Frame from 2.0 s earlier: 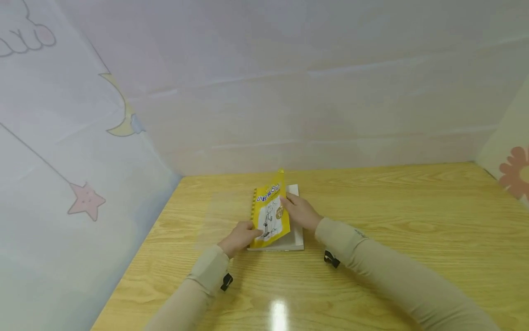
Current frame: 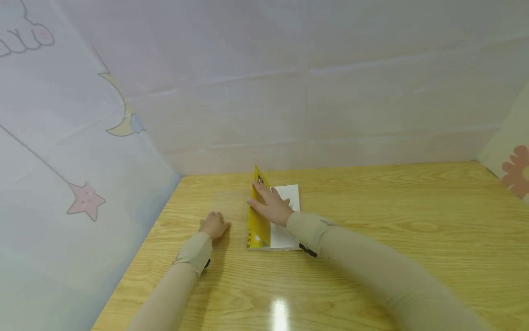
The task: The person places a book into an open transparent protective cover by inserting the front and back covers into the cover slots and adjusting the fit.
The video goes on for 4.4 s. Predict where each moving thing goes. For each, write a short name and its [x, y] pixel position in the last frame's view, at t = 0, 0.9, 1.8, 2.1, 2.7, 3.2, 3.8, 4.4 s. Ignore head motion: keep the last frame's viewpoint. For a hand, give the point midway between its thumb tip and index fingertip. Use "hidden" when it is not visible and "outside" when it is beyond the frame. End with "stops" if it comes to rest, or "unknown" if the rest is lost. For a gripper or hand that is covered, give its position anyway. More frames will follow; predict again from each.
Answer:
transparent plastic book cover: [241, 219] [225, 212] stops
right hand: [256, 190] [238, 209] [245, 225] [247, 226] [251, 228] [251, 227] [246, 224] [247, 215]

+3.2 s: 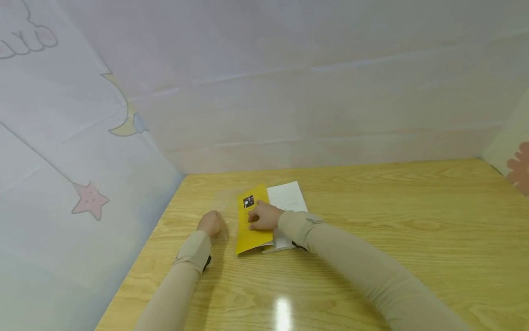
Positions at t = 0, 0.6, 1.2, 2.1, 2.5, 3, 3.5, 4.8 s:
transparent plastic book cover: [231, 215] [230, 214] [228, 213] [228, 210] [228, 208] [228, 207] [227, 206] [224, 205]
left hand: [224, 214] [229, 216] [228, 217] [230, 216] [232, 218] [240, 218] [241, 218] [237, 216]
right hand: [253, 226] [248, 222] [249, 213] [246, 211] [245, 214] [246, 212] [258, 201] [255, 202]

